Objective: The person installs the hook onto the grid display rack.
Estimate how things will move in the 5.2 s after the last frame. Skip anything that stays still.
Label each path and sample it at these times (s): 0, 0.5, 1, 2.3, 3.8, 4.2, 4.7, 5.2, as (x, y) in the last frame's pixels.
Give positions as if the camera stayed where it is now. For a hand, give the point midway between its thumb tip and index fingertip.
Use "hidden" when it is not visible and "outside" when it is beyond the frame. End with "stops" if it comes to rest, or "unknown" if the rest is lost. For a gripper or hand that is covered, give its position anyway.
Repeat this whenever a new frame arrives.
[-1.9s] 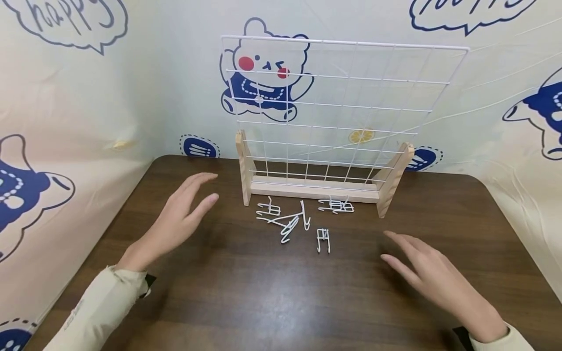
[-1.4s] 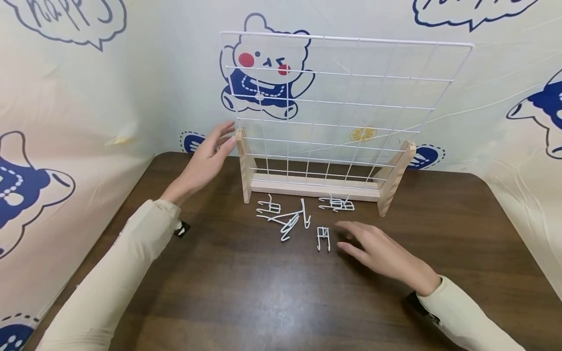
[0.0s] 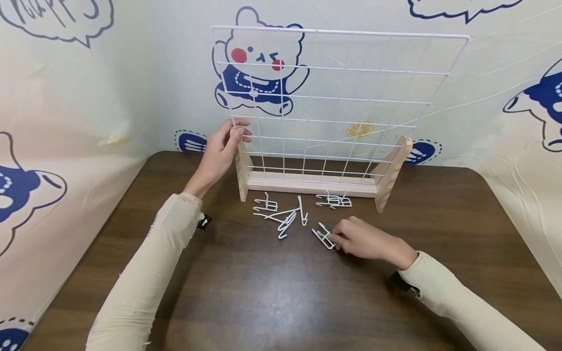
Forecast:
white wire hook: (324, 237) (328, 236) (327, 230) (361, 187) (417, 111) (429, 87) (425, 92) (422, 94)
right hand: (325, 244) (315, 232) (318, 232) (358, 193) (406, 114) (418, 92) (411, 93) (410, 115)

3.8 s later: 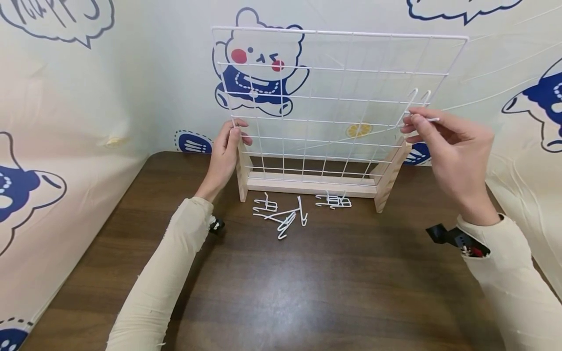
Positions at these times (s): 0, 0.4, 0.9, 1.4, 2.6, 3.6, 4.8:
white wire hook: (416, 111) (428, 88) (422, 92) (417, 93) stops
right hand: (406, 115) (417, 93) (410, 93) (409, 116) (348, 182) (315, 201) (324, 193)

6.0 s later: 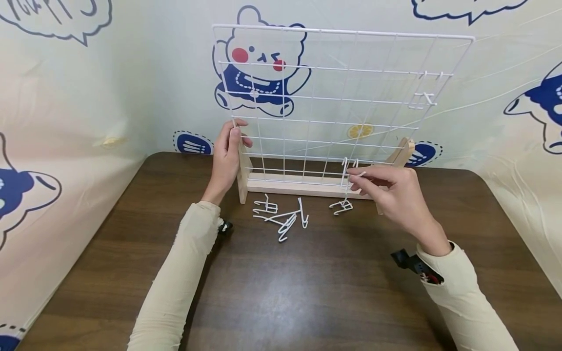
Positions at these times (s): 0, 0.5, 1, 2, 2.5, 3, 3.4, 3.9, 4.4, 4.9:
white wire hook: (350, 175) (353, 169) (363, 165) (360, 108) (364, 83) (359, 91) stops
right hand: (344, 178) (347, 174) (356, 166) (350, 110) (353, 81) (342, 96) (344, 108) (343, 147) (345, 170) (340, 182)

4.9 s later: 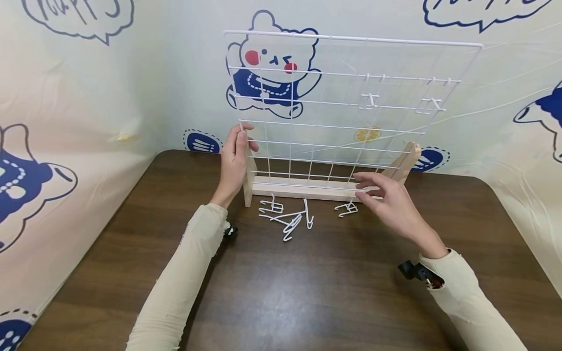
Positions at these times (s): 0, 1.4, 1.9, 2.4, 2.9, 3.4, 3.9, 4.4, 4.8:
white wire hook: (348, 208) (347, 212) (346, 212) (344, 211) (344, 207) (340, 205) (337, 204) (333, 198) (326, 185)
right hand: (347, 184) (341, 204) (341, 207) (339, 209) (339, 204) (336, 203) (334, 204) (330, 199) (322, 186)

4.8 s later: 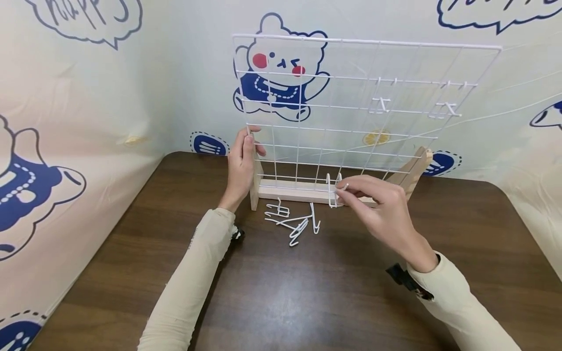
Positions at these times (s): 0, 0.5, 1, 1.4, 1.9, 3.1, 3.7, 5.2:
white wire hook: (335, 191) (332, 174) (321, 151) (307, 132) (283, 96) (279, 93) stops
right hand: (331, 192) (323, 171) (308, 153) (290, 136) (270, 112) (266, 111) (292, 153) (281, 218)

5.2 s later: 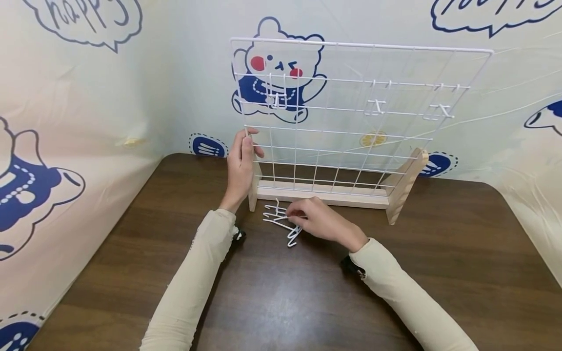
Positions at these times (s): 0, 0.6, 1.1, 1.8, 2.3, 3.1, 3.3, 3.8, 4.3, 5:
white wire hook: hidden hidden hidden (311, 221) (319, 219) (329, 205) (328, 204) (323, 201) (329, 199) (337, 193)
white wire hook: (294, 232) (294, 232) (294, 232) (307, 238) (305, 238) (302, 233) stops
right hand: (279, 219) (286, 221) (289, 217) (302, 224) (310, 218) (317, 195) (317, 194) (313, 192) (320, 197) (331, 196)

